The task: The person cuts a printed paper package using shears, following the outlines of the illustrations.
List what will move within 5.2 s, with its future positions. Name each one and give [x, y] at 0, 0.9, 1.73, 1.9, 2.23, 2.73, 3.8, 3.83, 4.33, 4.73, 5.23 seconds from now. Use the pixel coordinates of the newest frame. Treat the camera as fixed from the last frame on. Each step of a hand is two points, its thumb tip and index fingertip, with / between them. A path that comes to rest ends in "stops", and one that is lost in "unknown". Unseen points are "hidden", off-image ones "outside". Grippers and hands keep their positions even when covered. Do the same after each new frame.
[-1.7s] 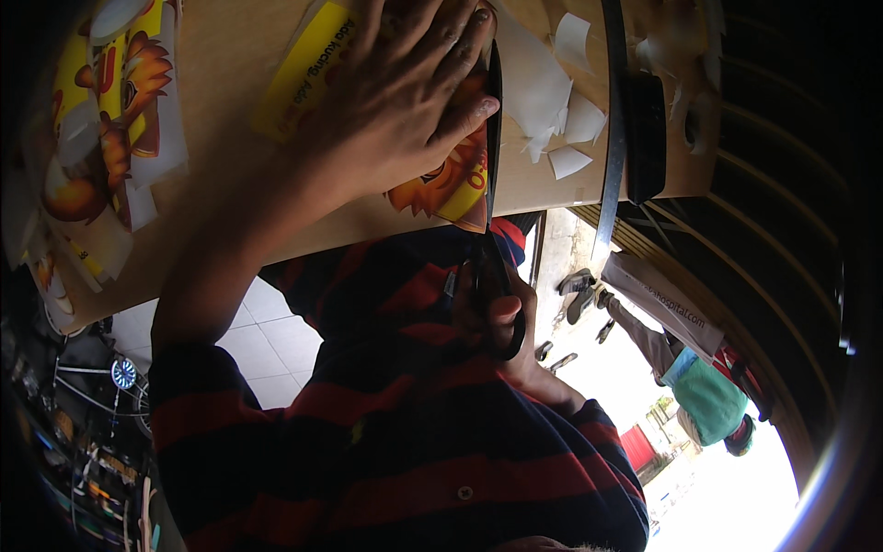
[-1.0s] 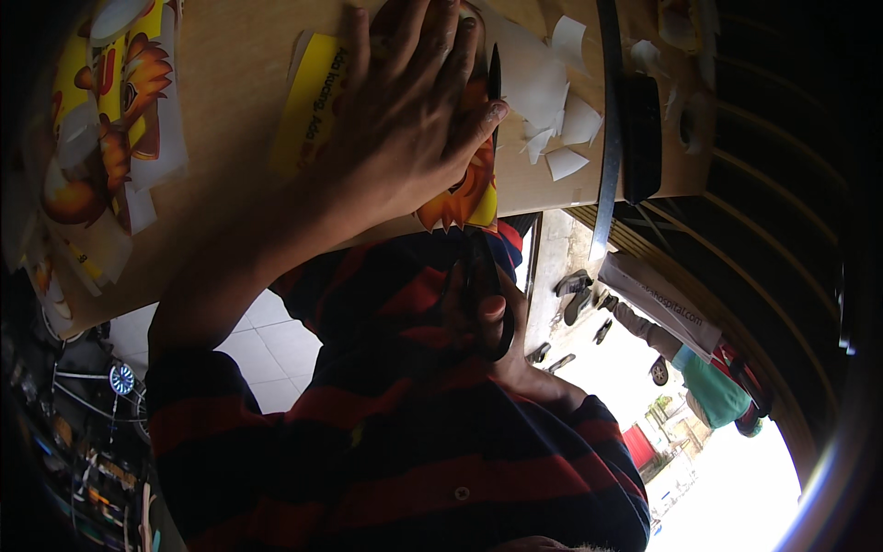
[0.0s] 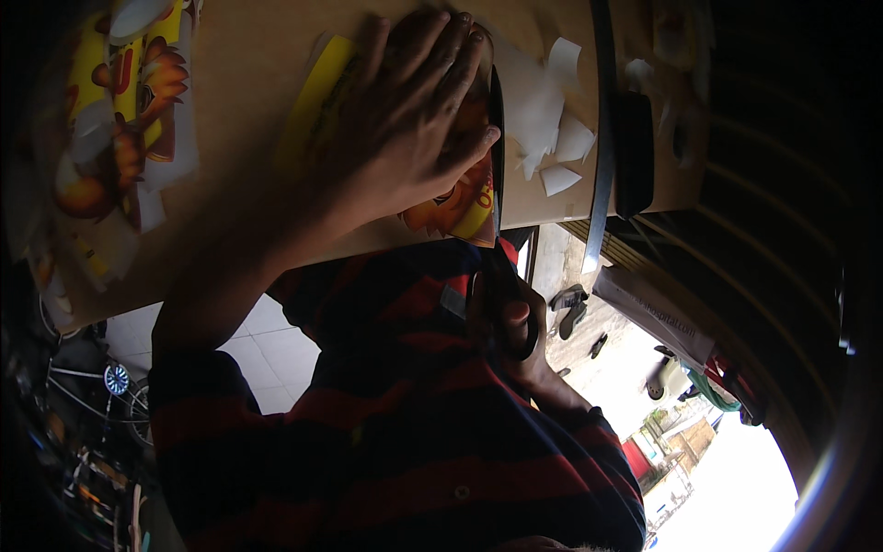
large black shears: [499, 235] [526, 204] [539, 190] [541, 187] [541, 187] [533, 192] [540, 174] [540, 174] [540, 174] [542, 171] [539, 166]
yellow Me-O cat printed sheet: [414, 131] [368, 102] [363, 102] [363, 100] [359, 101] [373, 84] [368, 73] [367, 73] [362, 73] [363, 72] [355, 72]
left hand: [488, 130]/[484, 38] [435, 109]/[490, 30] [425, 110]/[486, 33] [435, 105]/[475, 33] [432, 107]/[474, 31] [458, 83]/outside [445, 96]/[464, 6] [445, 96]/[464, 6] [437, 97]/[460, 7] stops
right hand: [525, 313]/[473, 285] [545, 285]/[539, 265] [574, 268]/[574, 256] [577, 262]/[576, 250] [585, 256]/[577, 252] [572, 269]/[563, 266] [587, 259]/[589, 244] [587, 259]/[588, 245] [587, 260]/[586, 243] [585, 252]/[591, 236] [593, 251]/[595, 237]

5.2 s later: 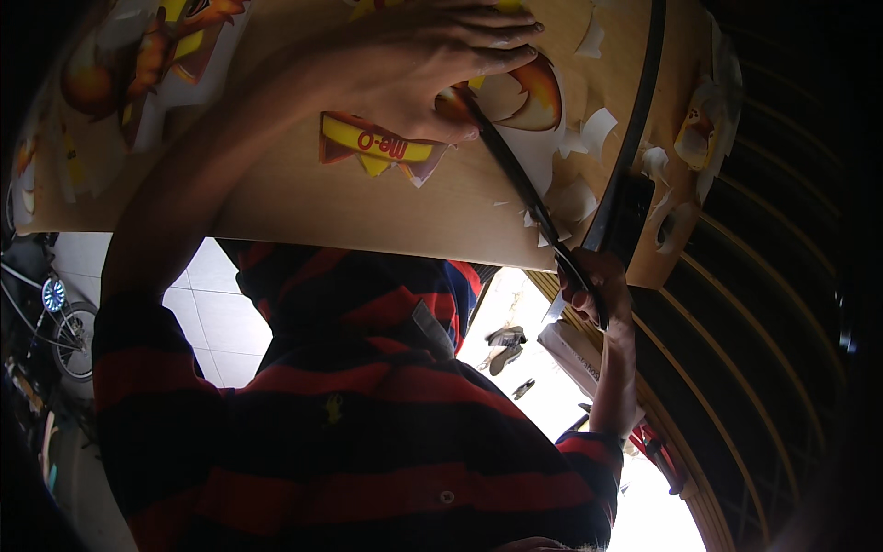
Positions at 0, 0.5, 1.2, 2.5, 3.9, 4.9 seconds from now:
large black shears: [539, 214] [542, 211] [540, 208] [517, 222] [524, 230] [528, 233]
yellow Me-O cat printed sheet: [410, 66] [415, 68] [414, 70] [443, 78] [465, 113] [472, 111]
left hand: [474, 122]/[528, 47] [476, 121]/[531, 48] [474, 125]/[537, 50] [479, 107]/[554, 47] [487, 193]/[527, 169] [487, 180]/[537, 161]
right hand: [566, 306]/[569, 292] [569, 302]/[569, 287] [572, 297]/[564, 281] [550, 317]/[507, 284] [573, 308]/[503, 296] [554, 318]/[507, 269]

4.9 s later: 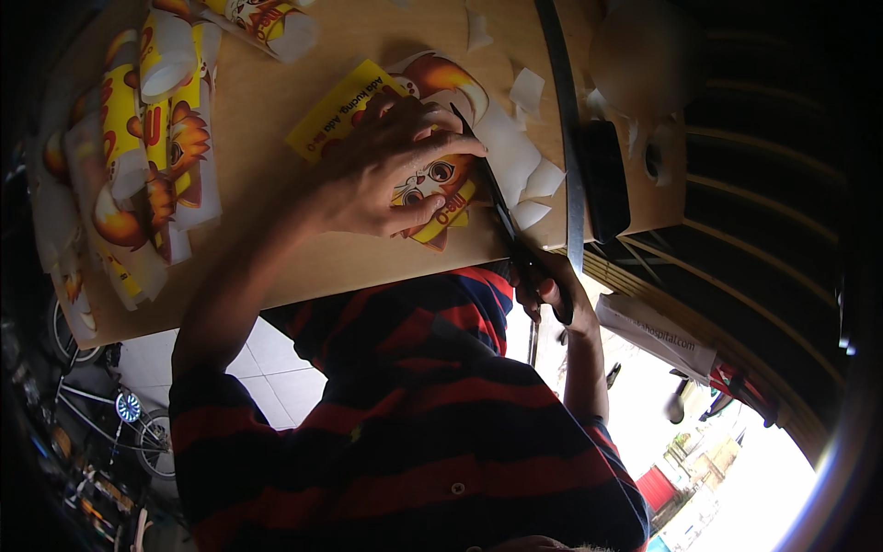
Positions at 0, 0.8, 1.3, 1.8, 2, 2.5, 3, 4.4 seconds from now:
large black shears: [506, 224] [503, 220] [493, 223] [485, 232] [484, 230] [482, 232] [476, 236] [455, 233]
yellow Me-O cat printed sheet: [400, 146] [403, 150] [384, 149] [379, 159] [375, 156] [377, 155] [383, 158] [387, 160]
left hand: [440, 195]/[470, 160] [467, 209]/[473, 168] [424, 209]/[436, 179] [425, 239]/[444, 187] [422, 240]/[436, 186] [392, 230]/[431, 188] [421, 239]/[443, 195] [415, 251]/[434, 176]
right hand: [552, 290]/[508, 263] [554, 279]/[503, 268] [538, 289]/[498, 281] [484, 312]/[494, 302] [482, 308]/[491, 298] [458, 314]/[488, 305] [463, 308]/[478, 302] [461, 289]/[439, 283]

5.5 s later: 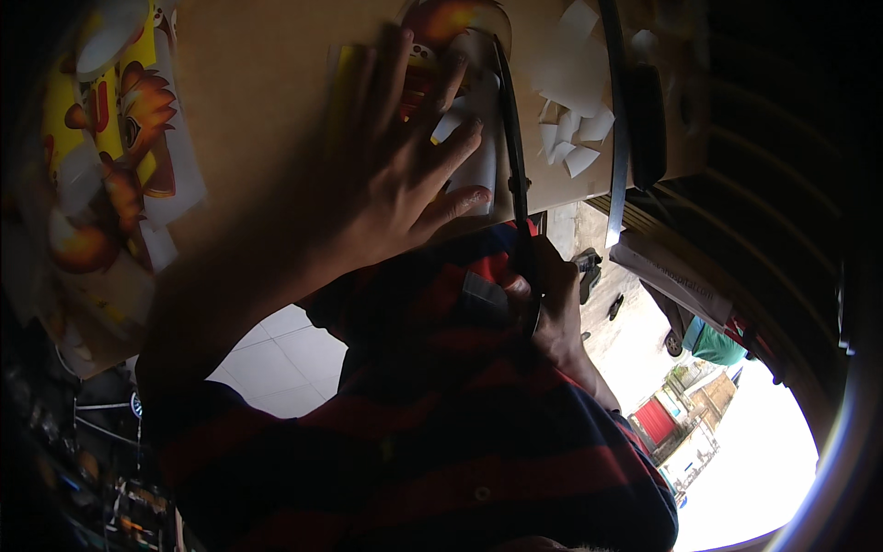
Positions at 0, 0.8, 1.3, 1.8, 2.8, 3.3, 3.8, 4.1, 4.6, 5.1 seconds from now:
large black shears: [519, 190] [524, 194] [516, 195] [522, 192] [552, 195] [529, 251] [502, 234] [487, 234] [504, 248] [511, 254]
yellow Me-O cat printed sheet: [421, 110] [436, 106] [434, 105] [429, 107] [408, 104] [383, 185] [357, 138] [336, 129] [325, 88] [414, 27]
left hand: [473, 195]/[469, 126] [465, 199]/[455, 110] [491, 188]/[474, 110] [492, 191]/[472, 124] [441, 154]/[510, 111] [424, 280]/[495, 260] [395, 296]/[352, 270] [361, 255]/[356, 227] [276, 261]/[318, 169] [278, 263]/[327, 110]
right hand: [492, 280]/[515, 259] [501, 261]/[509, 260] [503, 265]/[497, 255] [501, 256]/[514, 258] [601, 292]/[562, 262] [568, 323]/[561, 308] [567, 300]/[533, 289] [550, 311]/[517, 293] [591, 354]/[539, 318] [586, 366]/[541, 314]

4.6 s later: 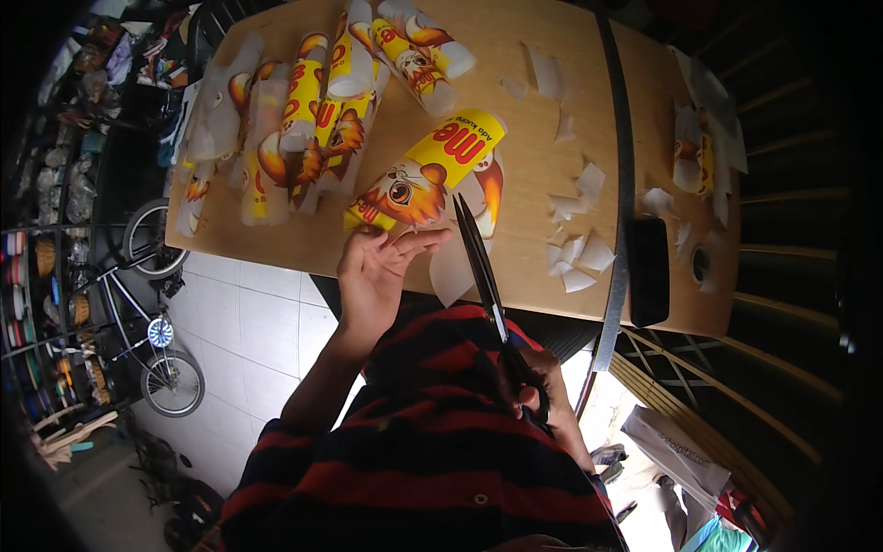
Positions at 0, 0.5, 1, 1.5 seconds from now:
yellow Me-O cat printed sheet: [430, 172] [465, 155] [486, 148] [497, 147]
left hand: [373, 230]/[413, 208] [380, 212]/[425, 176] [393, 206]/[431, 173] [415, 235]/[462, 204]
right hand: [531, 402]/[509, 388] [528, 423]/[514, 392] [536, 421]/[514, 389] [528, 424]/[511, 381]

